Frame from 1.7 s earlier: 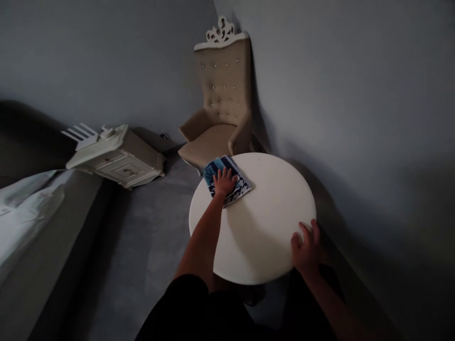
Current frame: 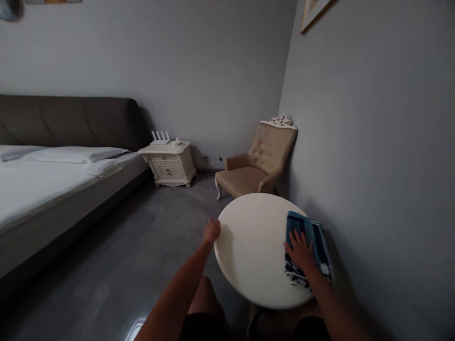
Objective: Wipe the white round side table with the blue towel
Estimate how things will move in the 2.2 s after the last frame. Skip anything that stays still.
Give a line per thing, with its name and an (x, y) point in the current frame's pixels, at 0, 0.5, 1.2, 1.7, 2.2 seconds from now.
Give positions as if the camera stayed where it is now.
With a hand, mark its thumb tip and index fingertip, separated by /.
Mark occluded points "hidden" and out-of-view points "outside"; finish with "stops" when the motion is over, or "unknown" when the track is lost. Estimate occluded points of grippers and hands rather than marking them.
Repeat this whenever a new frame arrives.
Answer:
blue patterned towel: (307, 249) (311, 240) (235, 219) (306, 221) (266, 204)
left hand: (218, 221)/(216, 221) (217, 223)/(219, 229) stops
right hand: (286, 243)/(290, 235) (295, 229)/(301, 224) (217, 219)/(217, 210) (288, 214)/(292, 208) (250, 204)/(255, 197)

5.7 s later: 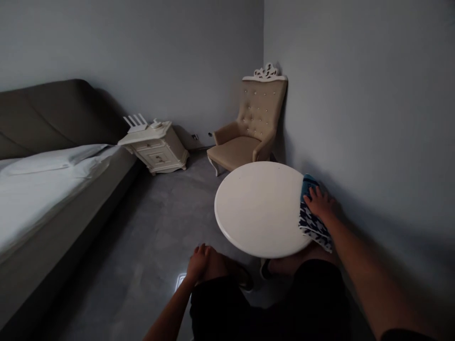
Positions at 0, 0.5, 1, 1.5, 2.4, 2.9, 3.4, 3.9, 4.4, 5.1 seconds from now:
blue patterned towel: (316, 212) (250, 217) (252, 219) (311, 216) (293, 224) (285, 230) (240, 228) (301, 222) (293, 177) (311, 209)
left hand: (208, 251)/(207, 246) (210, 243)/(208, 249) (210, 241)/(207, 249) (213, 240)/(210, 246) (215, 240)/(210, 246) (215, 239)/(211, 246) (214, 239)/(209, 247) (216, 238)/(212, 244) (215, 236)/(212, 244) (221, 234)/(217, 241)
right hand: (304, 195)/(309, 188) (234, 211)/(237, 200) (236, 215)/(238, 204) (299, 206)/(306, 197) (281, 225)/(280, 214) (268, 234)/(271, 217) (225, 242)/(224, 228) (289, 224)/(292, 210) (283, 173)/(288, 166) (300, 206)/(304, 194)

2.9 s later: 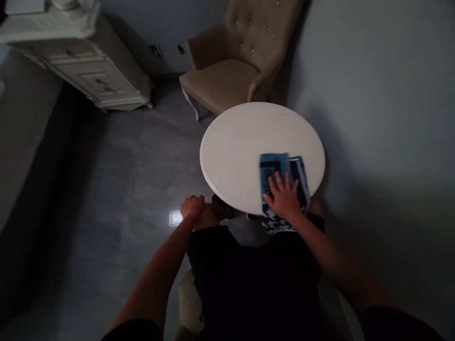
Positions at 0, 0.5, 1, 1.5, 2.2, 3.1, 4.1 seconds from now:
blue patterned towel: (284, 191) (233, 189) (301, 183) (298, 130) (312, 168) (292, 125) (295, 174)
right hand: (264, 194)/(269, 177) (216, 205)/(213, 189) (288, 185)/(292, 169) (286, 123)/(294, 113) (301, 165)/(308, 151) (283, 117)/(289, 108) (280, 170)/(283, 155)

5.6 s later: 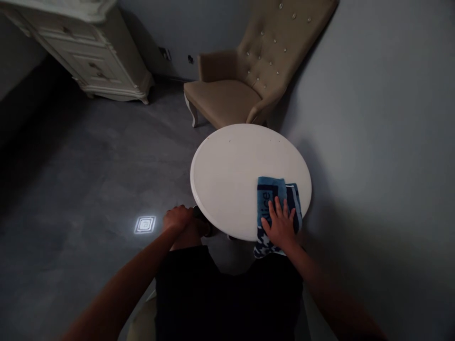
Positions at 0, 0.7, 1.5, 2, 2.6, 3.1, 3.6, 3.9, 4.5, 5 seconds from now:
blue patterned towel: (277, 215) (277, 151) (276, 219) (273, 173) (271, 145) (272, 211) (269, 189) (267, 153) (267, 147) (264, 217)
right hand: (264, 216)/(269, 199) (266, 140)/(273, 134) (259, 224)/(269, 206) (259, 167)/(266, 157) (259, 138)/(267, 131) (256, 203)/(263, 188) (253, 183)/(260, 170) (254, 145)/(263, 138) (255, 141)/(263, 134) (250, 211)/(257, 193)

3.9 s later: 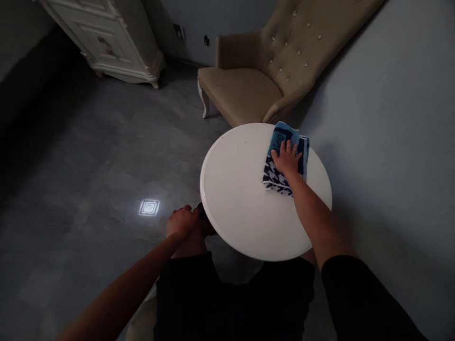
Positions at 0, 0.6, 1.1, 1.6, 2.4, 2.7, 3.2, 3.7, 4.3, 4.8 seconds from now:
blue patterned towel: (286, 160) (287, 153) (279, 235) (278, 213) (280, 149) (278, 181) (263, 226) (268, 158) (271, 152) (262, 236)
right hand: (274, 150)/(283, 142) (274, 145)/(284, 138) (263, 226)/(273, 206) (258, 200)/(267, 183) (265, 136)/(275, 128) (260, 171)/(269, 158) (240, 234)/(249, 212) (248, 149)/(258, 140) (252, 143)/(263, 133) (236, 238)/(244, 212)

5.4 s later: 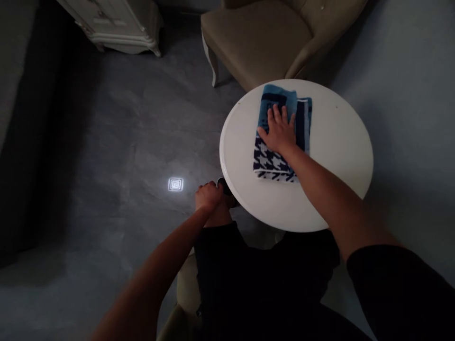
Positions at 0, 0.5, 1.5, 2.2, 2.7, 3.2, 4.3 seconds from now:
blue patterned towel: (283, 134) (285, 109) (275, 179) (277, 110) (267, 188) (265, 181) (252, 158)
right hand: (259, 128)/(267, 107) (265, 91)/(276, 80) (250, 169)/(258, 148) (256, 92)/(265, 78) (243, 179)/(251, 159) (239, 171)/(247, 150) (228, 151)/(234, 132)

